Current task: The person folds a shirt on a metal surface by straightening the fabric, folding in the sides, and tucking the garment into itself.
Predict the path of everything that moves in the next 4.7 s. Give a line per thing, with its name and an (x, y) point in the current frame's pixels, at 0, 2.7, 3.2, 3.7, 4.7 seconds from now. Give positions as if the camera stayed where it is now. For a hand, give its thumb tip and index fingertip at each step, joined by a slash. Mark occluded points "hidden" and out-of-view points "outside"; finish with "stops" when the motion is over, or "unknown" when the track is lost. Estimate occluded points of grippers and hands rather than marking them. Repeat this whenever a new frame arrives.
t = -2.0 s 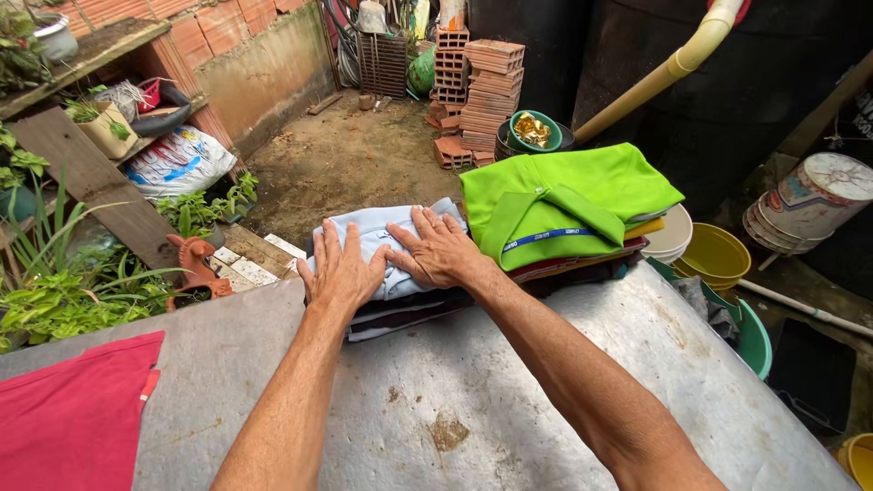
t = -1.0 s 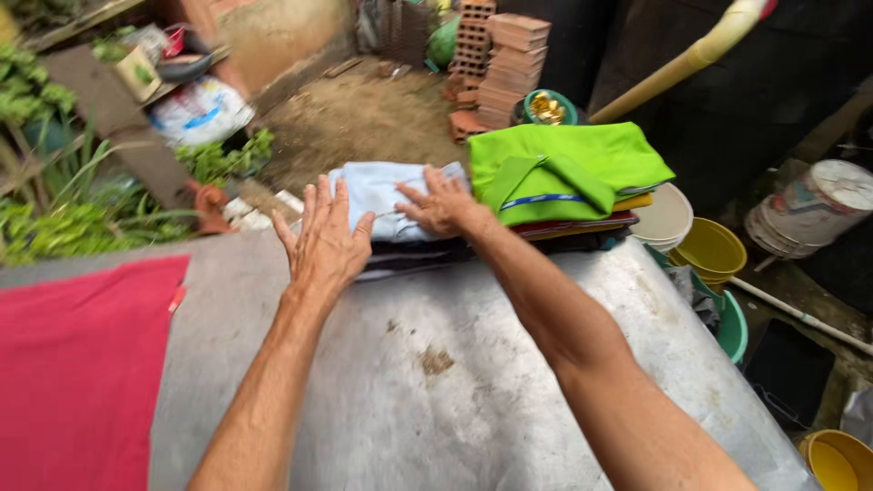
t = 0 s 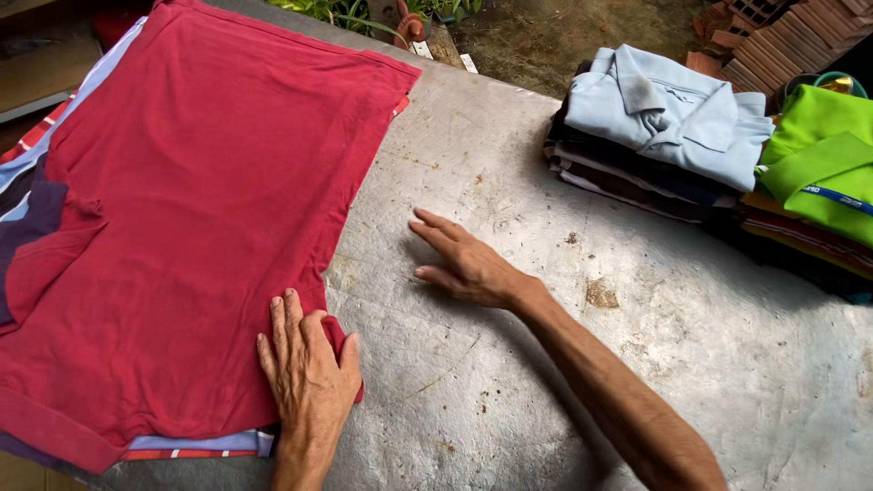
red polo shirt: (191, 239) (421, 313) (508, 388) (526, 400) (539, 394)
right hand: (419, 274)/(410, 225) (776, 263)/(804, 254) outside outside (782, 327)/(770, 306)

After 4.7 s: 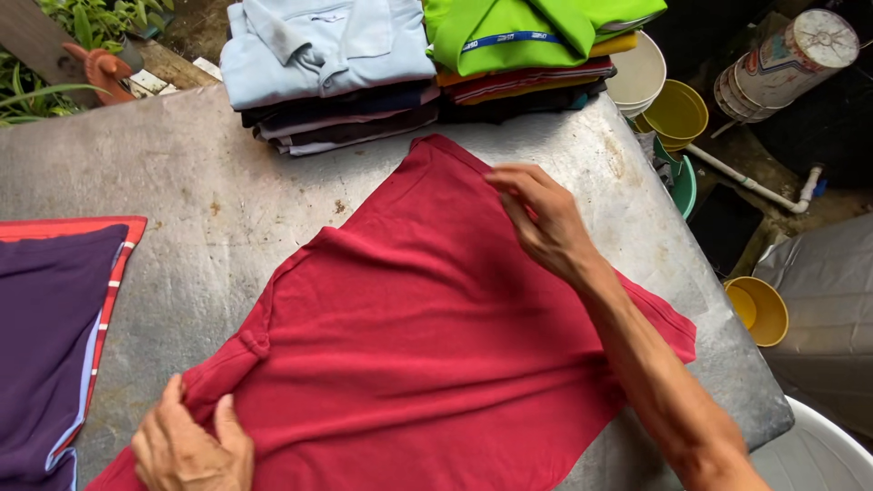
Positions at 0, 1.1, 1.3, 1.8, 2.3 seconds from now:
red polo shirt: (416, 355) (385, 356) (384, 347) (369, 324) (354, 319)
left hand: (227, 392)/(180, 378) (149, 308)/(143, 302) (142, 276)/(144, 263) (152, 251)/(148, 227) (341, 409)/(272, 363)
right hand: (507, 193)/(489, 182) (526, 131)/(531, 134) (519, 123)/(523, 124) (504, 117)/(514, 120) (522, 254)/(510, 213)

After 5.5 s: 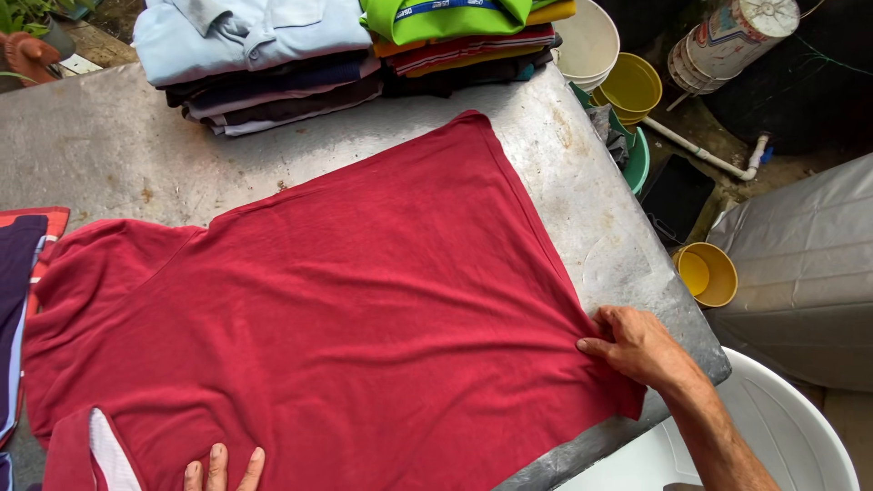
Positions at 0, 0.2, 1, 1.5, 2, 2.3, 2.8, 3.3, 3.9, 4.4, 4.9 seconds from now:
red polo shirt: (334, 334) (342, 337) (350, 327) (339, 325) (347, 324) (347, 319) (351, 317) (354, 312) (357, 314) (357, 306) (340, 303)
right hand: (582, 344)/(610, 344) (591, 358)/(614, 355) (407, 262)/(395, 211) (405, 224)/(397, 174) (461, 145)/(452, 132) (459, 126)/(460, 120) (491, 103)/(503, 115) (485, 91)/(486, 103) (471, 114)/(474, 113) (465, 123)/(460, 100) (474, 103)/(483, 101)

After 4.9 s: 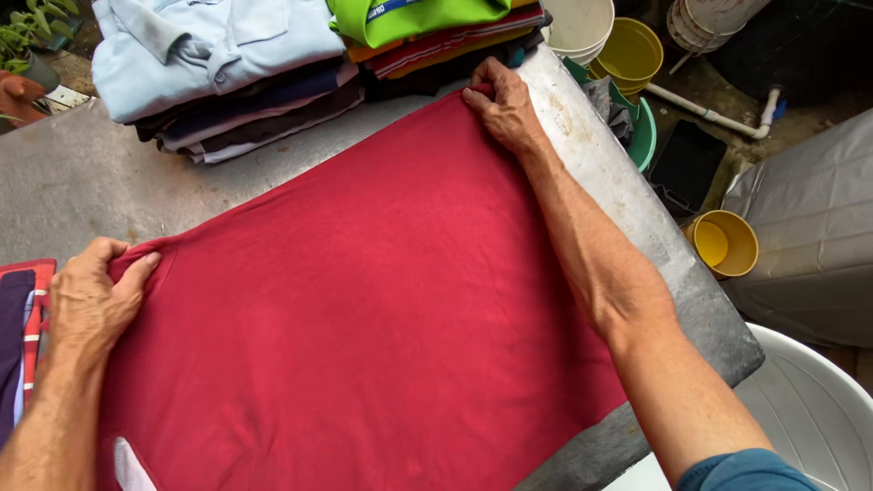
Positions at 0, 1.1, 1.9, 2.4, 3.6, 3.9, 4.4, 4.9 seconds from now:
red polo shirt: (348, 321) (342, 326) (358, 319) (358, 346) (392, 359) (392, 354) stops
left hand: (154, 257)/(140, 257) (164, 265)/(141, 228) (196, 248)/(156, 248) (148, 317)/(135, 327) (255, 440)/(248, 431) (276, 444)/(245, 422) (301, 361)/(270, 307) (298, 358)/(267, 306)
right hand: (467, 95)/(476, 92) (466, 92)/(469, 90) (465, 88)/(466, 85) (492, 114)/(492, 107) (567, 225)/(563, 209) (549, 197)/(540, 187) (485, 181)/(494, 162) (485, 171)/(482, 166)

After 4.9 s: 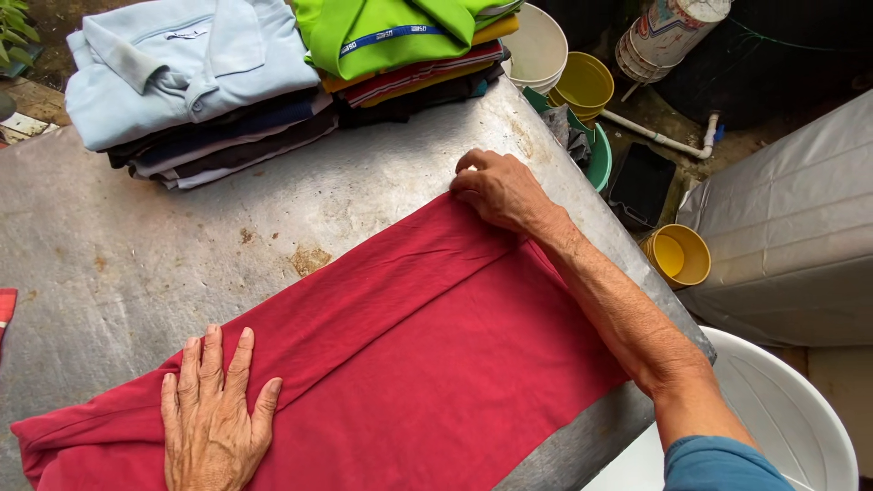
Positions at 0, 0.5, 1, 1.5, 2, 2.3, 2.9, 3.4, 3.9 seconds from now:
red polo shirt: (375, 368) (375, 369) (374, 367) (368, 364) (358, 355) (369, 368) (353, 343) (350, 312) (346, 322)
left hand: (278, 384)/(245, 332) (277, 381)/(245, 330) (276, 382)/(244, 330) (276, 382)/(242, 331) (265, 385)/(237, 332) (150, 390)/(133, 359) (62, 360)/(37, 354) (80, 285)/(47, 259) (128, 432)/(45, 397)
right hand: (458, 193)/(455, 188) (472, 169)/(480, 171) (466, 177)/(468, 178) (488, 157)/(505, 154) (457, 167)/(445, 144) (467, 179)/(471, 172) (489, 148)/(492, 145) (495, 142)/(498, 123) (428, 194)/(424, 153)

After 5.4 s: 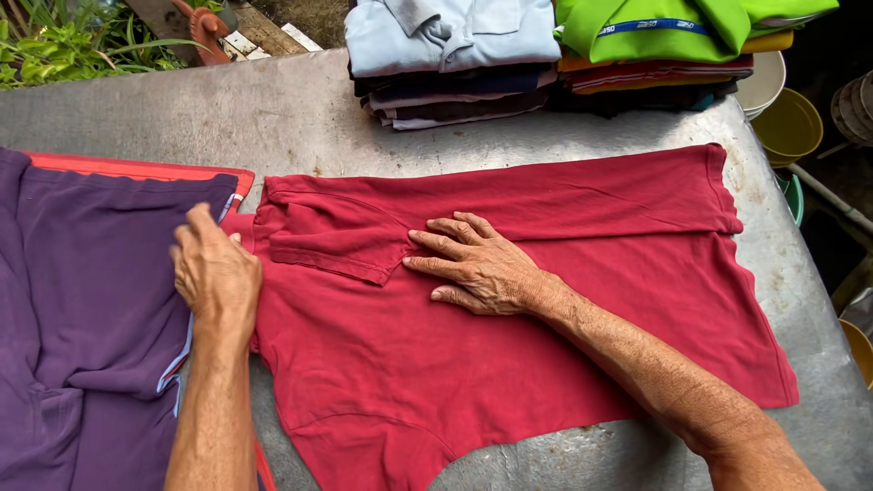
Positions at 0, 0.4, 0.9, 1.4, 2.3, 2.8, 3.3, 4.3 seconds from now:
red polo shirt: (498, 286) (495, 288) (498, 288) (491, 292) (492, 284) (481, 290) (474, 281) (449, 279)
left hand: (231, 238)/(212, 215) (312, 206)/(279, 217) (272, 227)/(270, 199) (300, 239)/(294, 212) (378, 292)/(371, 276) (409, 340)/(382, 296) (447, 471)/(397, 381) (349, 408)/(351, 401)
right hand: (430, 298)/(409, 263) (427, 294)/(415, 237) (428, 295)/(418, 235) (430, 295)/(411, 250) (438, 285)/(438, 223) (585, 253)/(596, 199) (714, 256)/(746, 221) (788, 374)/(804, 395)

